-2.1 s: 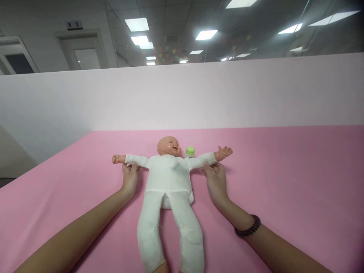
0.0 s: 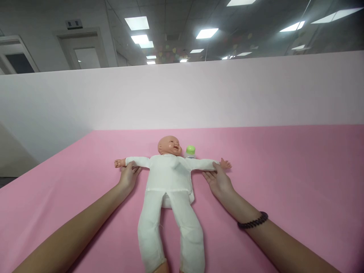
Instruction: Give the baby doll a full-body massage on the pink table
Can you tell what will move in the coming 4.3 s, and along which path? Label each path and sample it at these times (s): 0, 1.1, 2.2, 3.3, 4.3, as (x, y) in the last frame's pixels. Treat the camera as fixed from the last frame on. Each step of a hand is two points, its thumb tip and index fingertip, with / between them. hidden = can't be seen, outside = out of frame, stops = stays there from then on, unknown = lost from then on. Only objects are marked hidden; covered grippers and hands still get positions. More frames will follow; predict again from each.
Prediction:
left hand: (136, 162)/(135, 160) (124, 158)/(127, 160) stops
right hand: (211, 163)/(212, 162) (221, 161)/(221, 168) (226, 163)/(223, 167) stops

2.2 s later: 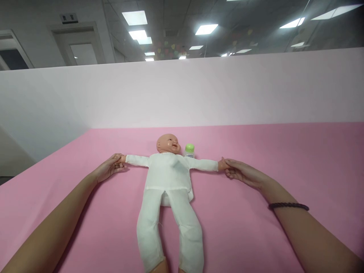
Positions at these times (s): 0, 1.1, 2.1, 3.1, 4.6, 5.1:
left hand: (120, 156)/(124, 157) (121, 156)/(125, 159) (121, 157)/(124, 157) (121, 157)/(125, 158) (122, 158)/(121, 163) (124, 165)/(123, 168)
right hand: (225, 161)/(222, 165) (224, 160)/(221, 164) (224, 162)/(221, 163) (224, 162)/(221, 163) (219, 163)/(222, 167) (194, 150)/(196, 137)

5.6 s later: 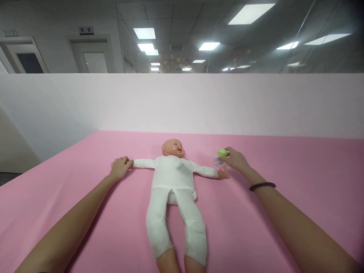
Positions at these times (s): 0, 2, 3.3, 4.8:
small clear jar with green lid: (221, 157) (253, 163) stops
left hand: (131, 162)/(130, 165) (153, 156)/(154, 156) (152, 158)/(154, 158) (149, 174)/(150, 170)

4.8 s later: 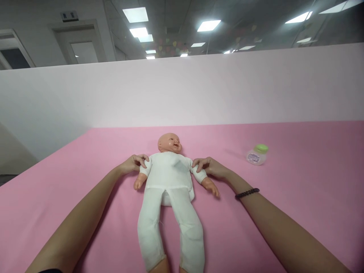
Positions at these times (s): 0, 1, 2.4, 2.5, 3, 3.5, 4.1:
left hand: (144, 172)/(144, 168) (150, 153)/(151, 151) (145, 165)/(146, 159) (144, 168)/(145, 163) (146, 160)/(148, 155) (149, 152)/(146, 159) (148, 154)/(148, 152)
right hand: (200, 174)/(199, 172) (194, 154)/(198, 150) unknown

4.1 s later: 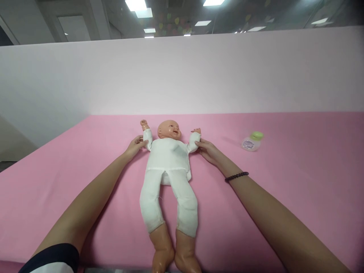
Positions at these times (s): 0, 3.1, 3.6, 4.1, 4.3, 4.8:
left hand: (148, 140)/(148, 139) (145, 254)/(137, 242) (115, 200)/(90, 185) (155, 168)/(153, 150) (156, 168)/(154, 151) (117, 235)/(99, 217)
right hand: (194, 141)/(191, 137) (201, 139)/(210, 137) (200, 139)/(210, 133) (182, 152)/(175, 141) (182, 152)/(174, 142) (202, 137)/(205, 134)

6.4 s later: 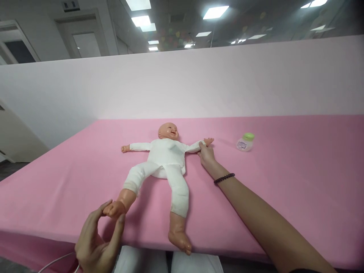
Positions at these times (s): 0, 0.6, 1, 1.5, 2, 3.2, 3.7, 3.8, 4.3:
left hand: (121, 215)/(111, 209) (130, 178)/(123, 169) (145, 160)/(142, 153) (119, 221)/(113, 208) (118, 207)/(109, 196) (122, 236)/(119, 226) (124, 188)/(113, 174) (134, 175)/(126, 162) (117, 185)/(107, 171)
right hand: (199, 141)/(202, 139) (187, 139)/(192, 129) (177, 151)/(170, 142) (198, 137)/(202, 133) (197, 138)/(203, 133) (199, 140)/(202, 137) (182, 142)/(185, 131) (178, 149)/(173, 138) (185, 140)/(189, 130)

